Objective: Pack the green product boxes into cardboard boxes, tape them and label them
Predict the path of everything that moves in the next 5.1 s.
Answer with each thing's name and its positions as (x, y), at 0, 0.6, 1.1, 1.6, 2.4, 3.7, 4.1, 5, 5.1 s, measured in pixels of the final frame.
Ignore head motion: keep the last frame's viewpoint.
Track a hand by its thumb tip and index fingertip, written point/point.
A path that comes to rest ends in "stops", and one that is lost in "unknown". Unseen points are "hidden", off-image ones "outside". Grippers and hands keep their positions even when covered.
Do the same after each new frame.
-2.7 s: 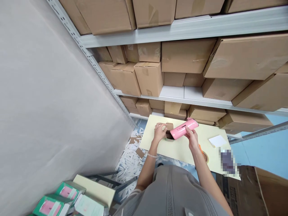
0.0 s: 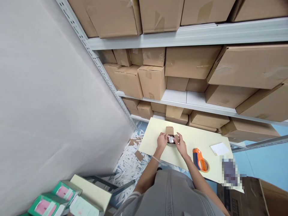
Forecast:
green product box with white lid: (171, 139) (172, 140) (174, 140) (175, 140) (175, 139) (175, 139) (173, 138) (155, 123) (155, 123)
left hand: (167, 135)/(169, 137) (170, 137)/(166, 131) (171, 137)/(173, 133) (172, 137)/(173, 132) (173, 140)/(173, 133) (174, 140)/(171, 132) (171, 137)/(169, 133) (152, 121)/(151, 120) (151, 121)/(150, 120)
right hand: (175, 139)/(176, 133) (174, 138)/(176, 134) (177, 137)/(177, 136) (180, 137)/(179, 134) (179, 138)/(178, 135) (179, 140)/(179, 135) (176, 137)/(174, 135) (155, 121)/(156, 121) (156, 121)/(158, 120)

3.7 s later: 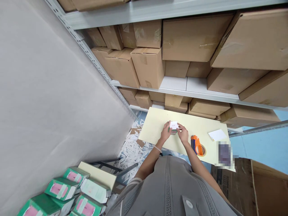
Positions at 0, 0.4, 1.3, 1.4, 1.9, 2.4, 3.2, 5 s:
green product box with white lid: (174, 128) (172, 127) (155, 114) stops
left hand: (172, 128)/(170, 121) (169, 126)/(168, 122) (150, 110)/(150, 109) (149, 110)/(149, 110) (127, 127)/(126, 121) (84, 188)/(70, 185) unknown
right hand: (177, 128)/(177, 124) (174, 126)/(173, 124) (153, 111)/(155, 111) (154, 110)/(156, 110) (180, 121)/(185, 114) (155, 118)/(156, 106) outside outside

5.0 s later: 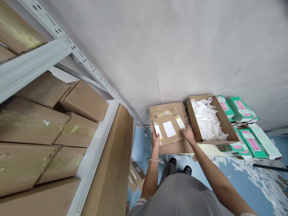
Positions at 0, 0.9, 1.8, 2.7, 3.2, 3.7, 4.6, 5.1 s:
small cardboard shipping box with white labels: (168, 126) (230, 130) hidden hidden hidden hidden hidden hidden
left hand: (161, 133)/(157, 130) (207, 137)/(199, 125) unknown
right hand: (183, 129)/(185, 125) (271, 155)/(266, 145) unknown

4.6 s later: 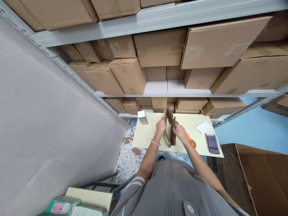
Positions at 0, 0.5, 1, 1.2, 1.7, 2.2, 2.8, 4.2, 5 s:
left hand: (164, 123)/(164, 118) (160, 128)/(161, 122) (160, 131)/(160, 124) (160, 132)/(159, 125) (159, 132)/(158, 124) (161, 132)/(159, 124) (162, 132)/(152, 125) (155, 132)/(155, 132) (162, 132)/(158, 128)
right hand: (176, 128)/(177, 122) (179, 127)/(179, 122) (179, 127)/(179, 122) (178, 127)/(179, 121) (176, 127)/(176, 121) (175, 126)/(176, 120) (175, 125)/(169, 119) (175, 126)/(183, 121) (173, 131)/(176, 127)

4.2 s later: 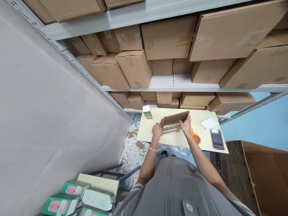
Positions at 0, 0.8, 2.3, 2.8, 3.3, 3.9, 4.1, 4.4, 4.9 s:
orange and blue tape dispenser: (195, 137) (195, 137) (195, 137) (195, 137) (195, 137) (195, 137) (195, 137) (195, 137) (193, 131)
left hand: (160, 126)/(160, 126) (167, 126)/(163, 122) (160, 123)/(162, 115) (161, 124)/(160, 118) (165, 126)/(162, 119) (164, 126)/(161, 119) (164, 126)/(161, 119) (174, 130)/(173, 122) (175, 131)/(174, 123)
right hand: (180, 121)/(188, 115) (178, 125)/(181, 121) (184, 124)/(183, 114) (181, 125)/(184, 118) (182, 126)/(185, 120) (184, 126)/(184, 121) (183, 127)/(186, 121) (182, 127)/(184, 121) (187, 138)/(189, 137)

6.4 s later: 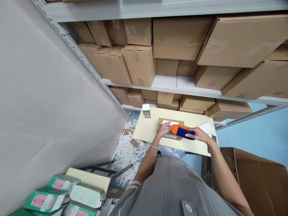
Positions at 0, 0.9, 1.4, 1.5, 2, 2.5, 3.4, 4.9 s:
orange and blue tape dispenser: (183, 132) (190, 128) (193, 125) (191, 127) (184, 127) (182, 128) (183, 131) (185, 130)
left hand: (173, 128)/(173, 129) (161, 123)/(160, 126) (158, 124)/(154, 126) (157, 125)/(153, 127) (156, 127)/(152, 129) unknown

